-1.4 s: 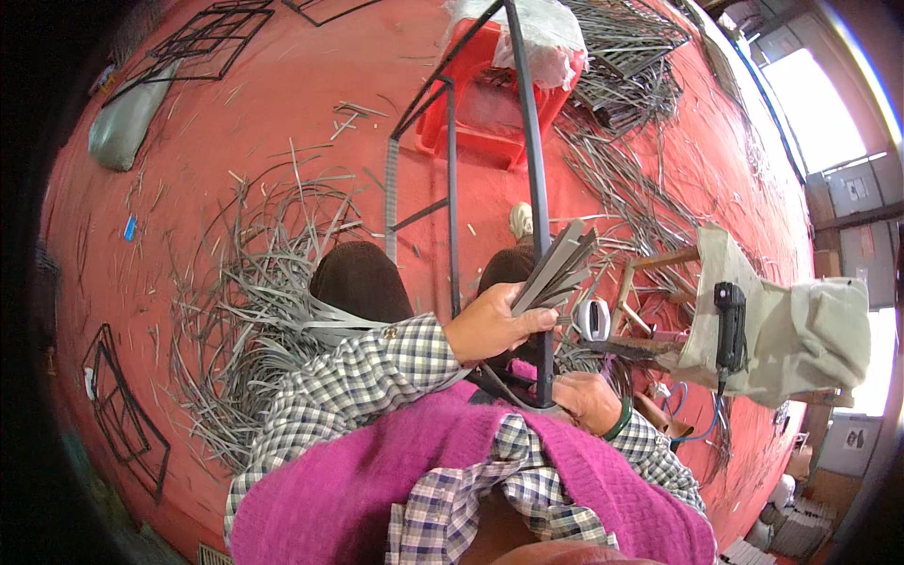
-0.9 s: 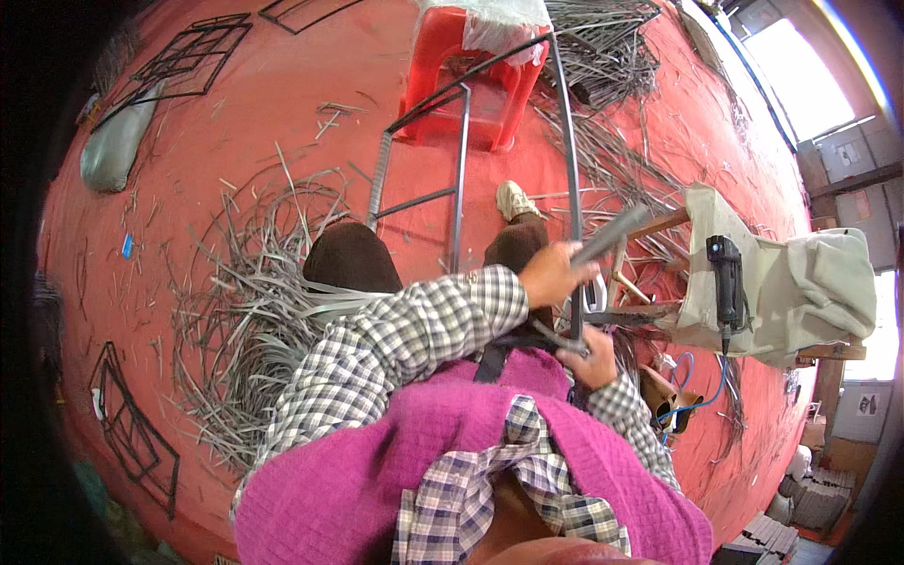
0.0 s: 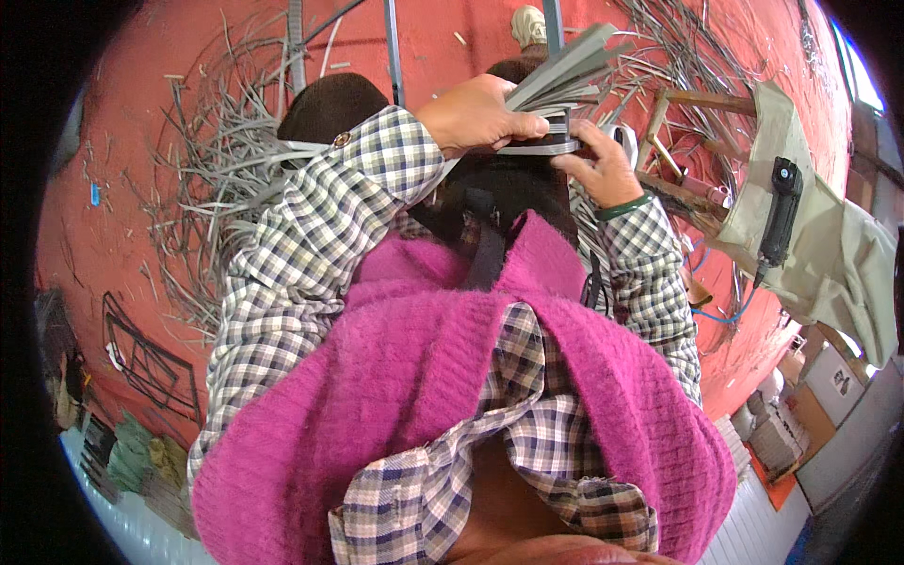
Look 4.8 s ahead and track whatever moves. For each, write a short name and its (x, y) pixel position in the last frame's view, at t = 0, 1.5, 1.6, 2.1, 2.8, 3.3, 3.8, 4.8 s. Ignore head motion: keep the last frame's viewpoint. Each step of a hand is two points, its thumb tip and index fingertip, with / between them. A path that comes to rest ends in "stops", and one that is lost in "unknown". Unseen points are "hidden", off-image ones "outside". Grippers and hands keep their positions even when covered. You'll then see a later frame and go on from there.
bundle of grey rattan strips: (548, 82) (589, 72) (599, 76) (622, 90) (619, 88) (569, 50) (574, 47) (541, 23)
dark metal tube frame: (554, 28) (566, 28) (572, 31) (582, 33) (580, 32) outside stops
black pneumatic staple gun: (781, 205) (744, 174) (725, 167) (693, 169) (679, 165) (709, 147) (725, 156) (779, 182)
left hand: (552, 126)/(537, 128) (578, 113)/(569, 109) (588, 118)/(579, 114) (605, 126)/(592, 120) (607, 126)/(591, 125) (580, 79)/(580, 88) (584, 87)/(577, 83) (555, 48)/(540, 62)
right hand: (556, 160)/(559, 133) (736, 202)/(734, 176) (712, 198)/(697, 161) (687, 210)/(680, 178) (688, 204)/(684, 174) (702, 192)/(697, 145) (715, 200)/(711, 160) (768, 193)/(783, 199)

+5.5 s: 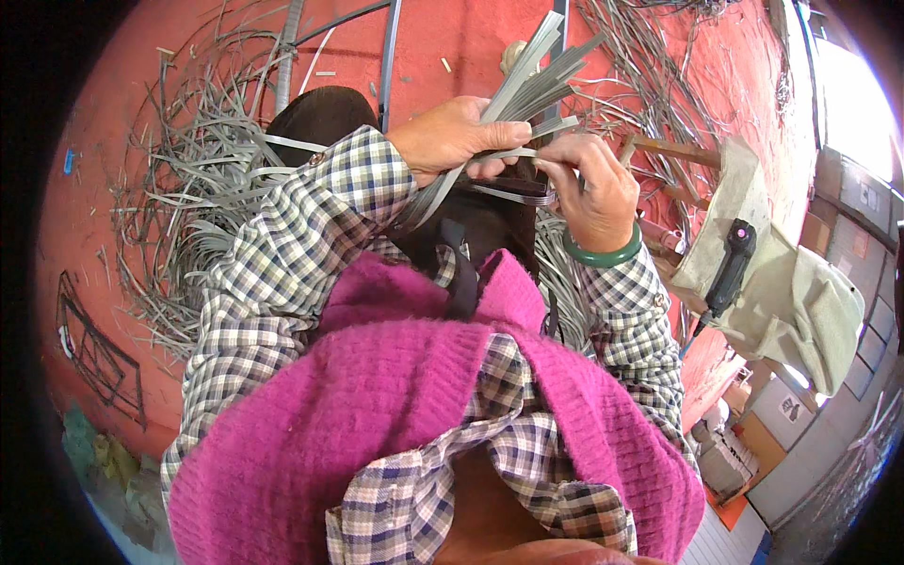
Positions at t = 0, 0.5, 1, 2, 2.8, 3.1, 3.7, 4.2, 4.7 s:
bundle of grey rattan strips: (523, 92) (531, 102) (560, 99) (569, 124) (576, 117) (564, 110) (569, 118) (560, 121) (550, 122)
dark metal tube frame: (559, 28) (559, 28) (578, 52) (571, 73) (572, 75) (564, 71) (567, 78) (573, 76) (562, 77)
left hand: (535, 127)/(519, 146) (539, 137)/(519, 158) (547, 165)/(536, 137) (538, 162)/(528, 161) (536, 153)/(533, 147) (551, 158)/(540, 163) (547, 166)/(534, 170) stops
right hand: (545, 159)/(553, 147) (590, 162)/(582, 144) (576, 165)/(572, 172) (582, 159)/(566, 167) (572, 159)/(567, 157) (571, 156)/(563, 155) (564, 168)/(555, 172) (564, 168)/(568, 163) (706, 228)/(703, 222)

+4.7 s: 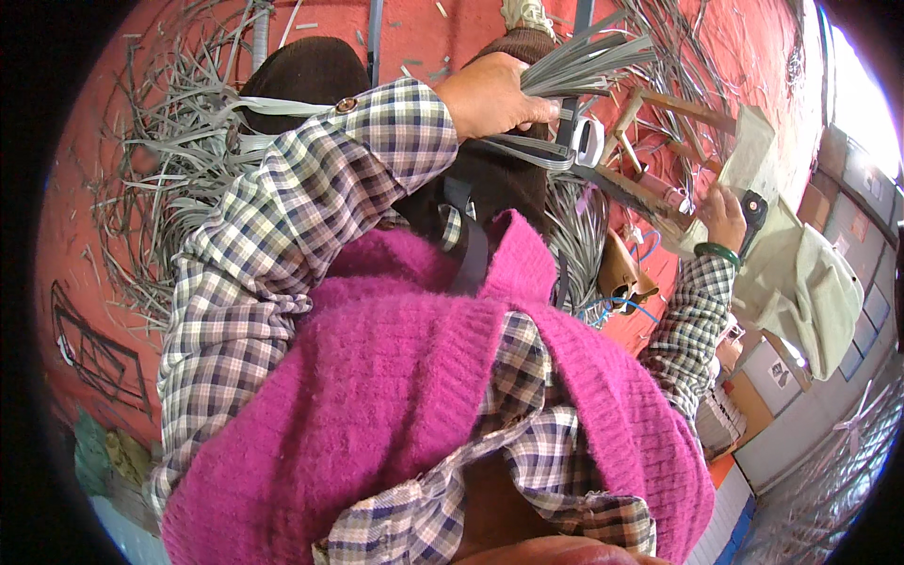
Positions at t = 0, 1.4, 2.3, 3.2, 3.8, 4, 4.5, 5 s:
bundle of grey rattan strips: (565, 68) (570, 70) (601, 75) (582, 32) (617, 61) (617, 60) (616, 64) (603, 49)
dark metal tube frame: (582, 20) (583, 12) (612, 6) (629, 10) stops
black pneumatic staple gun: (750, 219) (751, 230) (690, 203) (744, 213) (753, 240) (748, 229) (714, 205) (721, 177)
left hand: (565, 114)/(540, 114) (558, 115)/(547, 113) (576, 122)/(561, 117) (587, 73)/(570, 97) (591, 101)/(579, 88) (592, 109)/(580, 96) (599, 106)/(580, 95) (601, 80)/(583, 96)
right hand: (716, 190)/(713, 184) (745, 269)/(747, 246) (678, 243)/(681, 182) (720, 257)/(733, 200) (716, 284)/(727, 222) (727, 266)/(728, 222) (702, 252)/(710, 181) (714, 232)/(720, 185)

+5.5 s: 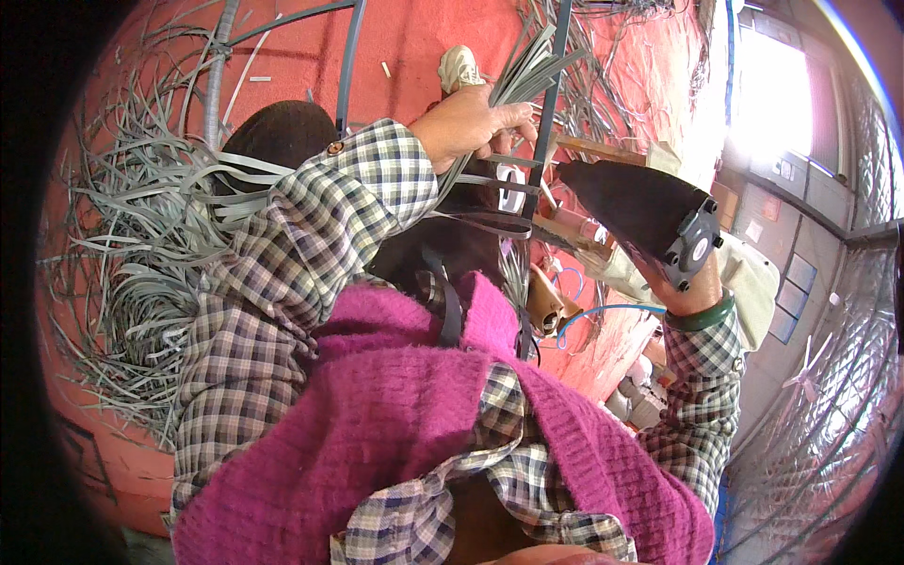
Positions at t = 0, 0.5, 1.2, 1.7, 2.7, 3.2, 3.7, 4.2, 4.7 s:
bundle of grey rattan strips: (523, 78) (531, 103) (532, 115) (541, 116) (549, 123) (528, 89) (535, 104) (580, 49) (550, 100)
black pneumatic staple gun: (650, 215) (652, 217) (656, 224) (654, 220) (636, 218) (647, 201) (681, 211) (673, 219) (672, 224)
left hand: (534, 111)/(531, 128) (538, 139)/(529, 143) (536, 150)/(529, 155) (529, 156)/(523, 142) (539, 161)/(524, 144) (533, 123)/(512, 133) (536, 136)/(533, 140) (596, 78)/(575, 82) (545, 131)/(530, 115)
right hand: (638, 252)/(641, 211) (632, 253)/(638, 208) (634, 245)/(628, 207) (632, 249)/(634, 207) (633, 246)/(630, 221) (641, 248)/(644, 194) (658, 251)/(670, 204) (647, 243)/(658, 192) (650, 260)/(666, 212)

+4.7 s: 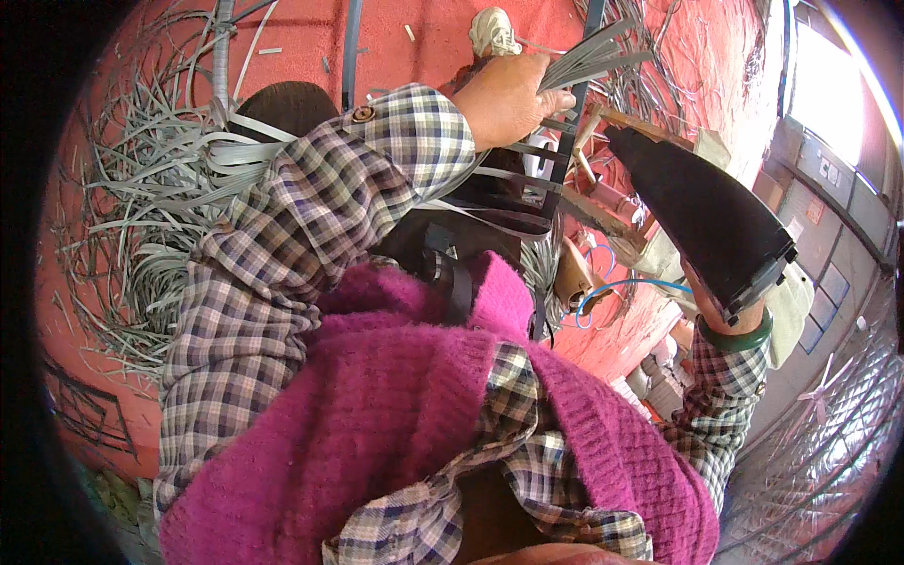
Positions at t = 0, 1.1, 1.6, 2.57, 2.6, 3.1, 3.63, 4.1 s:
bundle of grey rattan strips: (576, 66) (572, 69) (581, 75) (577, 61) (583, 60) (594, 58) (573, 40) (580, 46)
black pneumatic staple gun: (706, 219) (688, 198) (668, 193) (715, 183) (714, 182) (717, 196) (715, 204) (717, 207)
left hand: (569, 100)/(554, 82) (566, 102)/(542, 97) (576, 113)/(556, 111) (574, 91)/(566, 84) (571, 98)/(565, 82) (575, 91)/(573, 65) (576, 78)/(557, 70) (577, 81)/(549, 77)
right hand: (678, 256)/(701, 204) (681, 228)/(680, 212) (666, 225)/(669, 192) (702, 235)/(707, 192) (701, 235)/(706, 191) (694, 235)/(699, 189) (703, 236)/(702, 205) (698, 240)/(701, 198)

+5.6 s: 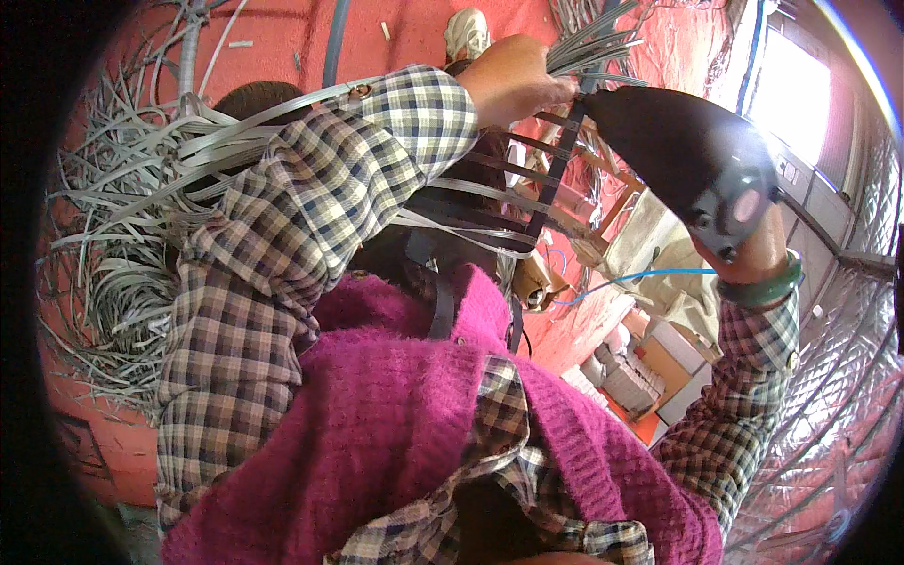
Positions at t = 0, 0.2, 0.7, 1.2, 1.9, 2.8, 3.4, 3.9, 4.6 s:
bundle of grey rattan strips: (579, 51) (565, 19) outside hidden hidden (246, 232) (374, 97) (264, 168) (371, 106)
dark metal tube frame: (571, 127) (571, 127) outside hidden hidden (394, 93) (479, 56) (431, 93) (484, 50)
black pneumatic staple gun: (689, 162) (703, 173) (693, 234) (670, 230) (668, 230) (630, 245) (610, 227) (636, 216) (658, 217)
left hand: (572, 88)/(548, 92) (565, 48)/(532, 49) (546, 2)/outside unknown
right hand: (687, 209)/(693, 168) (691, 194)/(697, 162) (684, 249)/(692, 241) (663, 241)/(668, 240) (661, 240)/(667, 237) (616, 254)/(624, 241) (598, 245)/(605, 229) (616, 241)/(623, 226) (643, 230)/(652, 207)

